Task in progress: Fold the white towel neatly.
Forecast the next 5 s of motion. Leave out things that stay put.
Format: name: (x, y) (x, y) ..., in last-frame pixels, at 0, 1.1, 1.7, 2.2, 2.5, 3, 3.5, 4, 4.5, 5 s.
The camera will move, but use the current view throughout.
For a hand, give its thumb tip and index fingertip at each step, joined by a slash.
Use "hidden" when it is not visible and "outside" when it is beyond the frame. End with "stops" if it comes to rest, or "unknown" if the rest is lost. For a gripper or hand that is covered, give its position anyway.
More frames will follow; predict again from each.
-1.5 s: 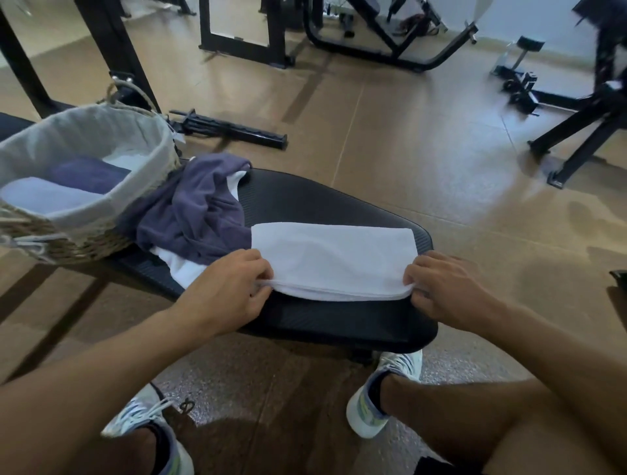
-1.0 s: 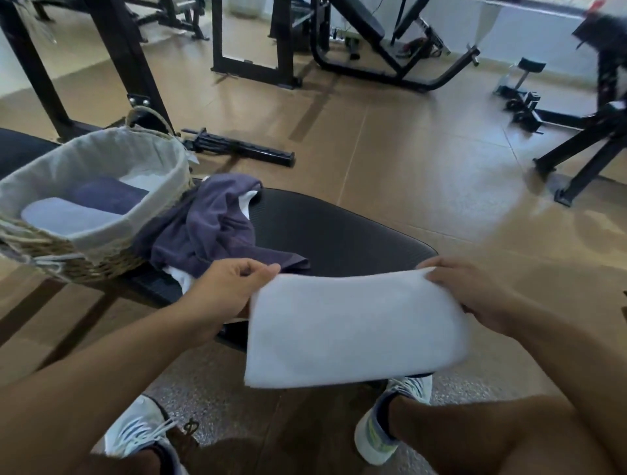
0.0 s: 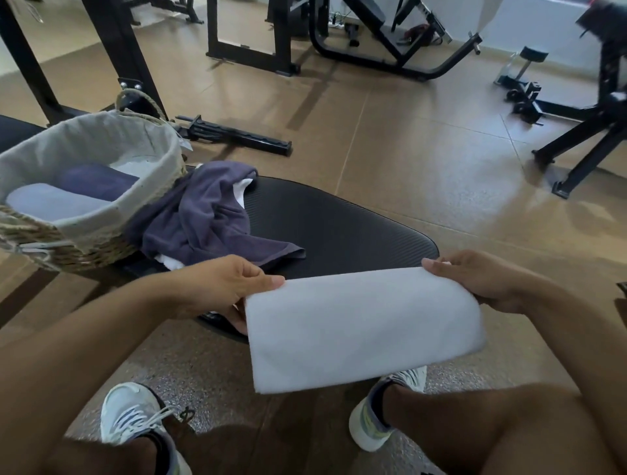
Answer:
white towel: (361, 328) (383, 294) (340, 307) (324, 306) (318, 303) (328, 300) (335, 308) (351, 328) (345, 323) (344, 320)
left hand: (285, 278)/(277, 309) (359, 291)/(354, 249) (308, 229)/(323, 213) (265, 226)/(262, 224) (259, 231)/(260, 227) (265, 247)/(271, 244) (323, 326)/(295, 309) (310, 292)/(323, 264) (315, 294)/(300, 276) (307, 282)/(297, 281)
right hand: (421, 262)/(422, 289) (430, 226)/(433, 245) (332, 231)/(341, 232) (289, 282)/(285, 267) (286, 307)/(278, 274) (259, 334)/(276, 264) (328, 280)/(331, 266) (344, 300)/(335, 273) (351, 283)/(362, 268) (356, 273)/(355, 268)

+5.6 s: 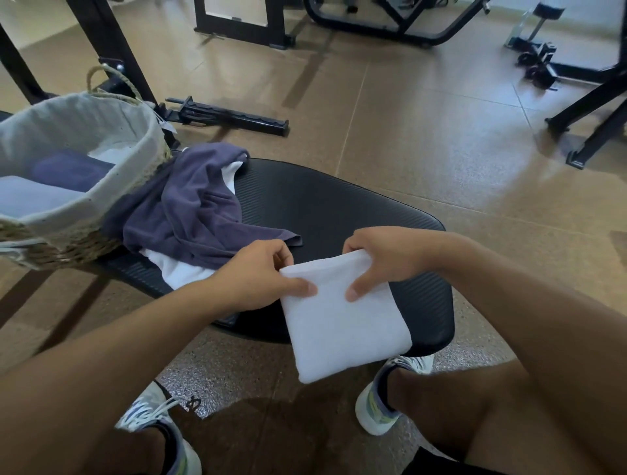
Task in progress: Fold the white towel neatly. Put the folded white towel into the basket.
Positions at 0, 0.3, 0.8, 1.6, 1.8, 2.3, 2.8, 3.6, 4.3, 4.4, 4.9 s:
white towel: (345, 317) (331, 297) (323, 283) (321, 287) (318, 291) (309, 280) (252, 257) (67, 116) (98, 144) stops
left hand: (317, 290)/(287, 275) (315, 274)/(303, 237) (312, 309)/(293, 285) (301, 294)/(275, 272) (301, 299)/(286, 262) (295, 272)/(292, 246) (244, 228)/(224, 226) (123, 195)/(73, 150) (136, 210)/(115, 190) stops
right hand: (347, 299)/(349, 270) (341, 281)/(343, 253) (348, 305)/(357, 285) (339, 285)/(343, 264) (330, 306)/(316, 273) (317, 286)/(300, 257) (256, 245)/(237, 205) (62, 91)/(83, 104) (114, 119)/(114, 120) (114, 124)/(117, 129) (132, 143)/(117, 134)

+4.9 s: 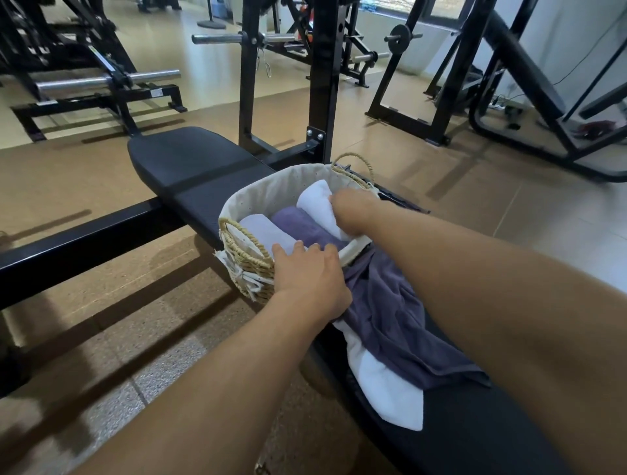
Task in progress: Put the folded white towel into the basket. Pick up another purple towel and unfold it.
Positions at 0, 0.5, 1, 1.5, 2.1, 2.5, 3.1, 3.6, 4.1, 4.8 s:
purple towel: (392, 315) (392, 315) (404, 303) outside outside outside outside outside (578, 418) (578, 436)
left hand: (343, 282)/(327, 255) (345, 281)/(328, 249) (380, 272)/(390, 254) (420, 385)/(418, 350) outside/(573, 449) (543, 431)/(559, 450) (530, 447)/(509, 434) (525, 327)/(464, 325) (533, 337)/(493, 358) (539, 373)/(562, 358)
right hand: (347, 214)/(334, 201) (340, 217)/(320, 192) (401, 373)/(413, 343) outside outside outside outside outside (612, 384)/(595, 361) (582, 412)/(588, 348)

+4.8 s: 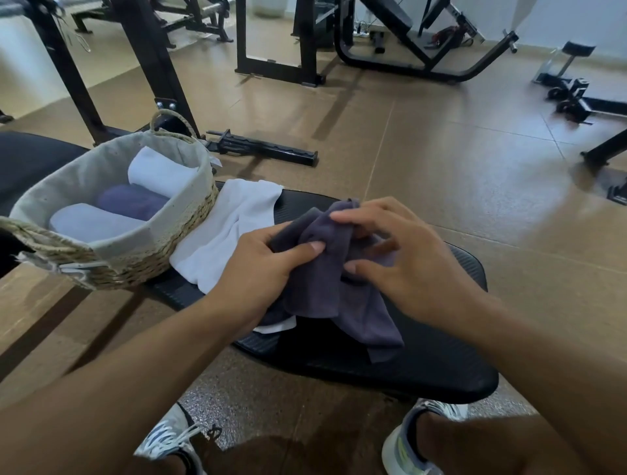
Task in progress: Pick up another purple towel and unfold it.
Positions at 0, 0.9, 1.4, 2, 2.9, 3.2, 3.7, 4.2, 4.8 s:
purple towel: (331, 279) (321, 308) (332, 305) (337, 312) (337, 312) (336, 316) (337, 316) (333, 310) (304, 301)
left hand: (318, 247)/(327, 229) (302, 233)/(305, 240) (306, 236)/(328, 251) (329, 255)/(334, 243) (303, 246)/(321, 278) (329, 253)/(330, 270) (333, 267)/(322, 256) (301, 306)/(290, 300) (241, 220)/(244, 210)
right hand: (352, 263)/(333, 212) (316, 260)/(310, 261) (328, 246)/(332, 248) (330, 249)/(333, 250) (334, 250)/(336, 250) (333, 254)/(317, 246) (334, 257)/(318, 245) (379, 268)/(345, 252) (332, 391)/(351, 366)

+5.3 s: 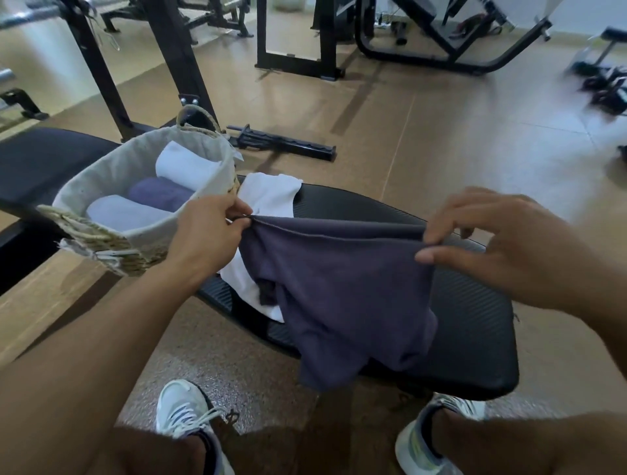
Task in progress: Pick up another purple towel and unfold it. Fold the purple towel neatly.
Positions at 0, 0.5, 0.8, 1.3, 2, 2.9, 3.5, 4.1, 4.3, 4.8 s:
purple towel: (343, 289) (352, 298) (351, 317) (404, 473) (380, 346) (382, 303) (381, 283) (378, 295) (375, 295) (377, 289)
left hand: (244, 219)/(249, 212) (263, 231)/(266, 228) (277, 283)/(274, 281) (246, 322)/(238, 309) (309, 262)/(301, 247) (301, 206)/(292, 204) (312, 205)/(310, 180) (341, 320)/(337, 273) (321, 306)/(321, 266) (315, 358)/(348, 316)
right hand: (414, 257)/(427, 260) (452, 271)/(455, 253) (449, 314)/(450, 306) (570, 378)/(570, 343) (459, 258)/(464, 260) (481, 203)/(484, 207) (467, 205)/(470, 197) (403, 296)/(414, 250) (426, 354)/(426, 294) (411, 393)/(390, 331)

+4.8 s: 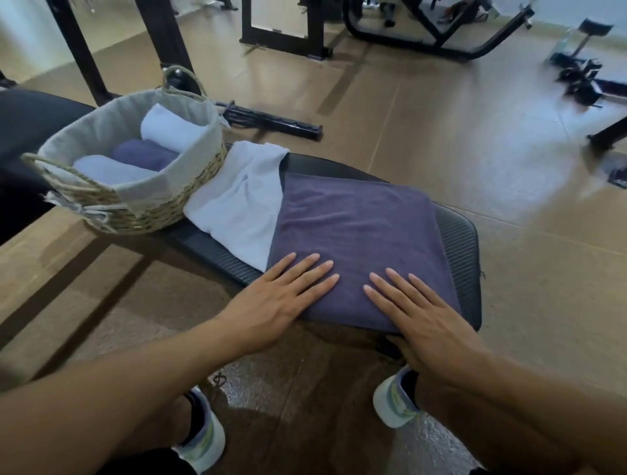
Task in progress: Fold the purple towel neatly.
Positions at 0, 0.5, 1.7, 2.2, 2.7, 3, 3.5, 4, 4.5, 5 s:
purple towel: (359, 247) (358, 232) (347, 265) (363, 269) (375, 272) (378, 263) (377, 259) (361, 283) (338, 288) (402, 231)
left hand: (300, 311)/(332, 270) (303, 275)/(318, 261) (278, 218)/(270, 205) (350, 249)/(362, 243) (356, 244)/(369, 242) (337, 272)/(336, 249) (340, 194)/(338, 170) (329, 240)/(319, 236) (358, 223)/(349, 221) (352, 281)/(354, 273)
right hand: (387, 339)/(370, 284) (429, 290)/(399, 283) (372, 329)/(352, 331) (366, 257)/(368, 245) (369, 253)/(372, 235) (389, 230)/(398, 226) (441, 206)/(431, 192) (402, 229)/(398, 228) (348, 235)/(367, 230) (477, 129)/(467, 154)

